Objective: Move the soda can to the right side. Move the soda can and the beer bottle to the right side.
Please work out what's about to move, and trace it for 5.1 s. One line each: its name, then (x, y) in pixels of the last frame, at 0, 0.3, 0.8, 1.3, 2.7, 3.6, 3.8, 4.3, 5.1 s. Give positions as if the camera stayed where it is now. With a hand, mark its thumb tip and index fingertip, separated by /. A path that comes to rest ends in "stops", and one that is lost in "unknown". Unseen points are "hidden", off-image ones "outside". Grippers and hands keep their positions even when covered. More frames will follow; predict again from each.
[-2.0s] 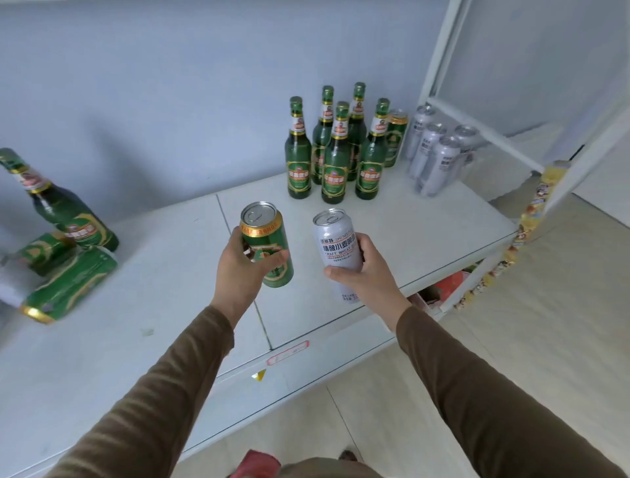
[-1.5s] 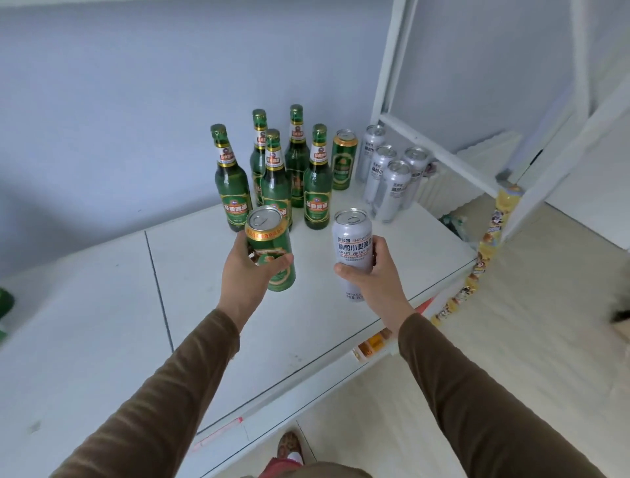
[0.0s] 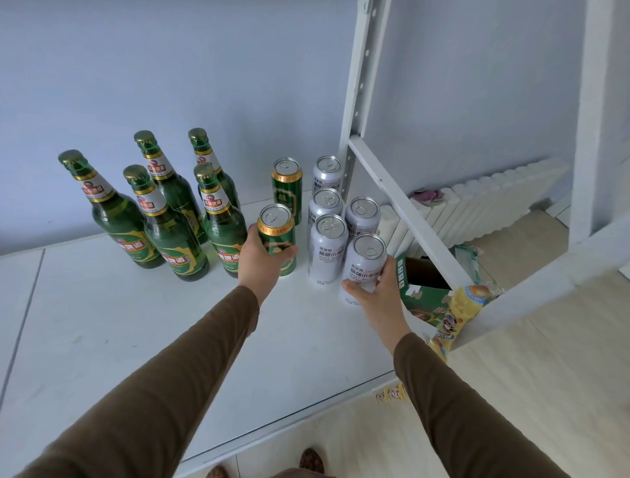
green beer can with gold rim: outside outside outside outside outside outside outside outside (64, 359)
left hand: (298, 248)/(273, 229) (298, 247)/(271, 225) (288, 271)/(254, 239) (157, 323)/(128, 283) outside outside outside outside outside
right hand: (342, 283)/(365, 257) (340, 285)/(365, 255) (347, 254)/(381, 222) (197, 305)/(197, 258) outside outside outside outside (10, 384)/(60, 345)

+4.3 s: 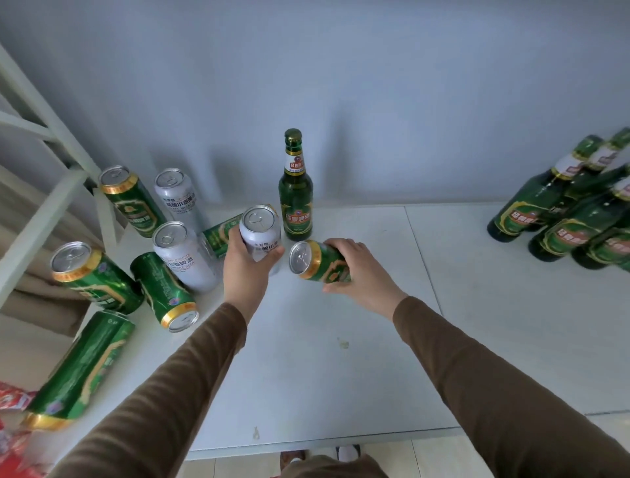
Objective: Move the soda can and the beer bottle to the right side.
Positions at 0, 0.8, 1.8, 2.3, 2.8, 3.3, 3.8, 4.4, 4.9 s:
white beer can: (262, 237) (503, 266) outside outside outside outside outside outside hidden
green beer can with gold rim: (321, 262) (573, 301) outside outside outside stops
left hand: (283, 248)/(257, 228) (524, 283)/(501, 253) outside outside outside outside outside (496, 385)/(477, 354) (390, 344)/(372, 315)
right hand: (323, 288)/(325, 247) (567, 311)/(592, 291) outside outside outside outside outside (546, 371)/(528, 339) (427, 329)/(413, 301)

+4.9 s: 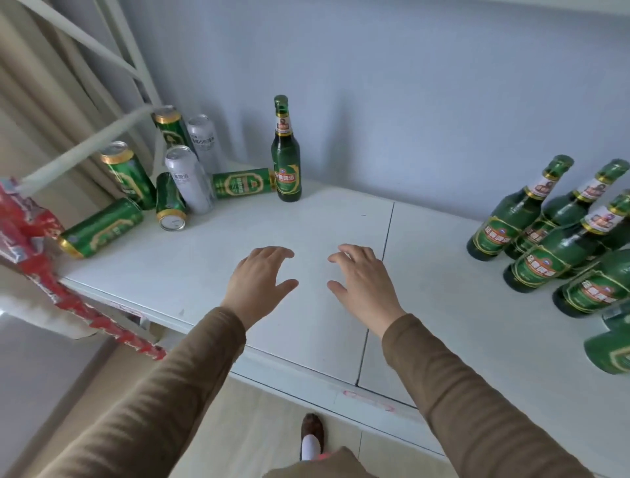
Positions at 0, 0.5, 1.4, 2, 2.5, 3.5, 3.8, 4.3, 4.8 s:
green beer can with gold rim: (243, 182) (243, 182) (246, 183) (244, 178) (280, 198) (317, 208) (323, 217) (374, 238) (538, 331)
green glass beer bottle: (285, 157) (285, 157) (285, 157) (285, 157) (285, 157) (284, 156) (287, 142) (334, 161) (481, 246)
left hand: (294, 278)/(291, 253) (256, 214)/(249, 186) (219, 193)/(218, 163) (210, 193)/(207, 164) (262, 157)/(254, 133) (294, 172)/(286, 152) (293, 162)/(287, 140) (340, 184)/(338, 156) (488, 277)/(483, 242)
right hand: (331, 280)/(332, 256) (292, 213)/(303, 187) (254, 168)/(264, 195) (237, 157)/(259, 174) (264, 196)/(287, 178) (294, 210)/(326, 196) (298, 229)/(325, 213) (344, 248)/(372, 237) (498, 337)/(535, 331)

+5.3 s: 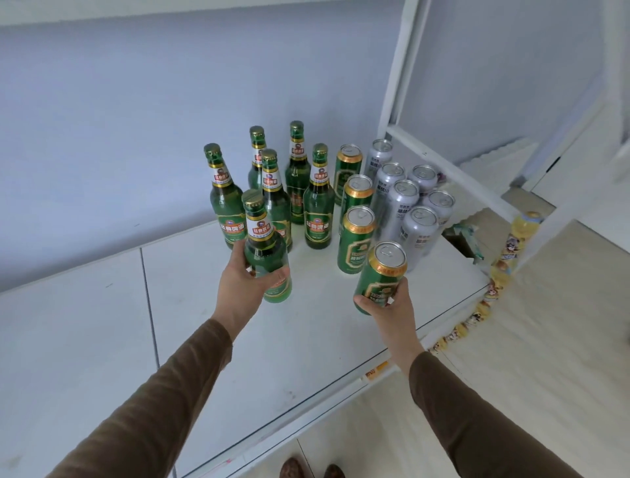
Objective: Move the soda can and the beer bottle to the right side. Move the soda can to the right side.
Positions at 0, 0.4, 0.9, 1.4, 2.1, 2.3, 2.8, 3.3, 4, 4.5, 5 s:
green beer can with gold rim: (380, 278) (388, 268) stops
green glass beer bottle: (265, 252) (273, 248) (294, 244) stops
left hand: (287, 270)/(265, 241) (295, 261)/(271, 237) (314, 257)/(292, 235) (304, 291)/(273, 268) (109, 421)/(83, 389) (6, 464)/outside outside outside outside outside outside
right hand: (355, 299)/(378, 278) (367, 291)/(386, 266) (365, 289)/(385, 264) (368, 318)/(382, 304) (167, 386)/(161, 350) (79, 427)/(76, 384) outside outside outside outside outside

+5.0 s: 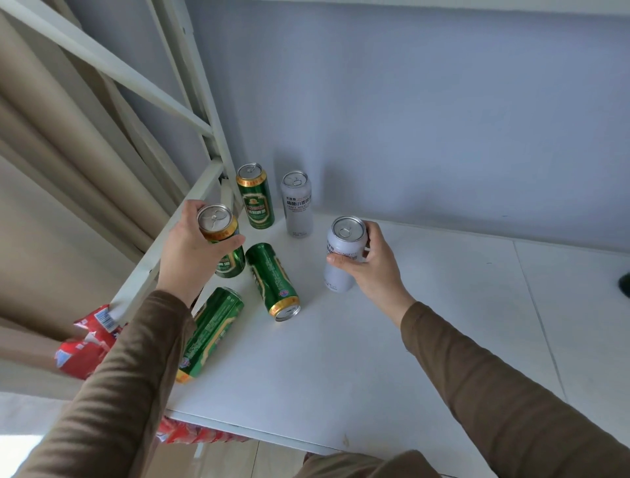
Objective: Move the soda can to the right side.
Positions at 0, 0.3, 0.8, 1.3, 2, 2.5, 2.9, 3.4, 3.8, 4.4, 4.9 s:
white beer can: (345, 253) (376, 255) (556, 322) outside outside outside outside stops
green beer can with gold rim: (222, 240) (270, 222) (448, 265) outside outside outside outside stops
green beer can with gold rim: (208, 333) (208, 333) (208, 333) (208, 333) (208, 333) (208, 333) (208, 333) (208, 333) (208, 333) (208, 333) (207, 319)
left hand: (244, 238)/(213, 212) (295, 221)/(264, 189) (492, 274)/(467, 233) outside outside outside outside (600, 410)/(576, 346) (387, 413)/(361, 359) (226, 365)/(193, 324) (207, 362)/(185, 316)
right hand: (328, 257)/(349, 230) (360, 259)/(384, 233) (543, 320)/(577, 297) outside outside outside outside outside (435, 402)/(437, 352) (290, 329)/(296, 287) (259, 318)/(285, 274)

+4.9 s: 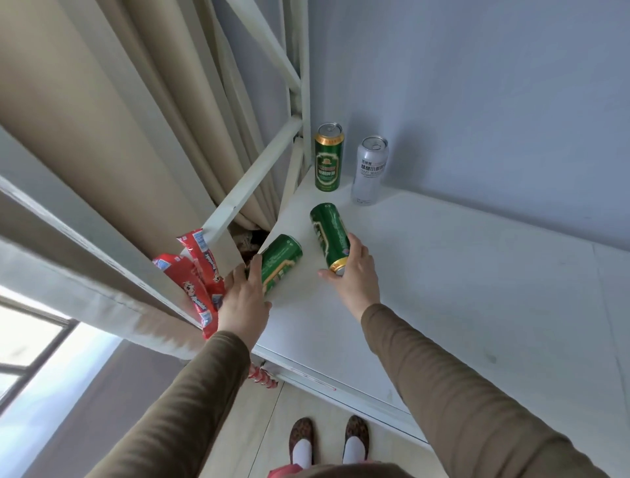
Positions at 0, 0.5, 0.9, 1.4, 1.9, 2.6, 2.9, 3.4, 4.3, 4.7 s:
green beer can with gold rim: (273, 263) (303, 251) (380, 246) (550, 305) outside outside outside outside outside hidden
green beer can with gold rim: (332, 238) (380, 236) (465, 269) outside outside outside outside outside hidden hidden
left hand: (267, 302)/(255, 257) (304, 274)/(284, 233) (377, 261)/(370, 227) (565, 321)/(582, 275) outside outside outside outside (373, 224)/(361, 175) (340, 167)/(331, 123)
right hand: (319, 272)/(349, 236) (377, 243)/(403, 230) (458, 266)/(492, 252) outside outside outside outside outside (420, 235)/(442, 195) (373, 177)/(392, 135)

